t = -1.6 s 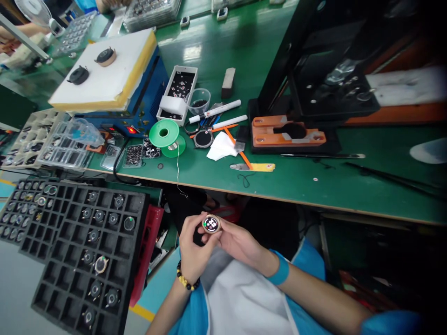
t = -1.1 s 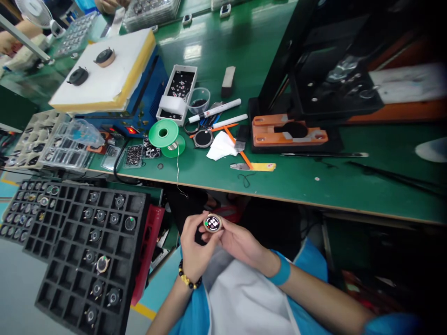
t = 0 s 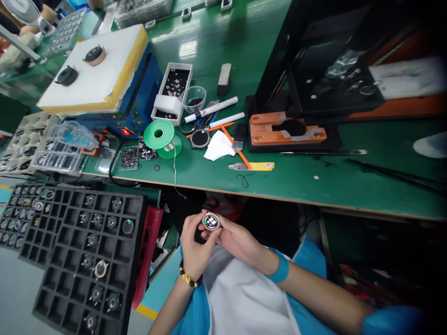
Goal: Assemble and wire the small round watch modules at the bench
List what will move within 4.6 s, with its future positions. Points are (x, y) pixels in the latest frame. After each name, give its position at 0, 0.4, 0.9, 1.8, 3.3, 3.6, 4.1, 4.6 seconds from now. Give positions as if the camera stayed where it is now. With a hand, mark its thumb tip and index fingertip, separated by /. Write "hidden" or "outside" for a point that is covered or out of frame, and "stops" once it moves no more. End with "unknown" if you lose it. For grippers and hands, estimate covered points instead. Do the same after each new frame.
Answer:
left hand: (216, 228)/(207, 212) (216, 230)/(210, 214) (217, 233)/(212, 216) (217, 235)/(214, 218) (218, 230)/(210, 212) stops

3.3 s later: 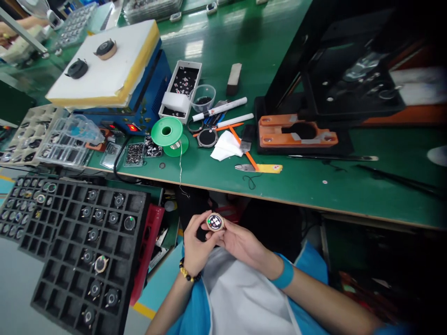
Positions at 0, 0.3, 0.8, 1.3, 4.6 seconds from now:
rose-gold round smartwatch module: (215, 222) (214, 221) (218, 224) (216, 221) (69, 252)
left hand: (221, 230)/(213, 212) (220, 230)/(212, 212) (219, 229)/(215, 213) (222, 230)/(214, 212) (93, 254)/(85, 260)

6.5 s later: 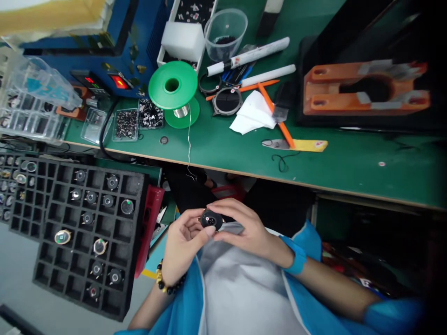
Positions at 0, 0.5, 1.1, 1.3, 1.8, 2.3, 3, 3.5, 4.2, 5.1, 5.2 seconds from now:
black round smartwatch module: (211, 220) (211, 223) (216, 223) (215, 222) (234, 198) (244, 194) (242, 193) (246, 197) (248, 199) (251, 205) (250, 205)
left hand: (215, 228)/(210, 214) (212, 227)/(213, 212) (220, 234)/(215, 212) (219, 233)/(213, 211) (225, 201)/(224, 192) (234, 196)/(232, 184) (231, 197)/(229, 183) (237, 200)/(233, 185) (242, 205)/(234, 187) (249, 214)/(235, 189) (248, 214)/(234, 188)
right hand: (213, 240)/(209, 209) (212, 241)/(208, 210) (218, 242)/(211, 209) (219, 237)/(211, 206) (245, 196)/(230, 180) (262, 188)/(239, 176) (260, 187)/(235, 176) (268, 187)/(237, 177) (272, 184)/(235, 178) (274, 188)/(234, 185) (272, 188)/(233, 186)

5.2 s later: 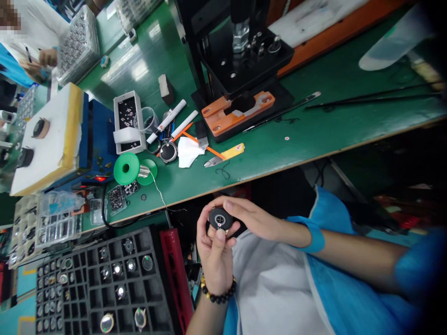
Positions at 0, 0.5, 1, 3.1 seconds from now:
black round smartwatch module: (220, 220) (218, 218) (214, 220) (134, 277)
left hand: (221, 228)/(208, 210) (219, 226)/(206, 209) (214, 227)/(203, 211) (133, 275)/(131, 271)
right hand: (221, 201)/(202, 210) (219, 201)/(201, 207) (215, 207)/(199, 209) (238, 241)/(232, 233)

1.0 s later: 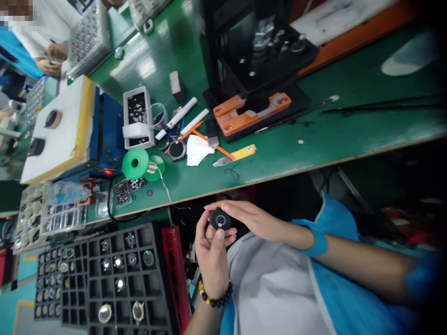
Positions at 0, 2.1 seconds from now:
black round smartwatch module: (220, 221) (133, 269)
left hand: (220, 228)/(209, 211) (133, 267)/(130, 263)
right hand: (223, 207)/(206, 209) (239, 244)/(233, 236)

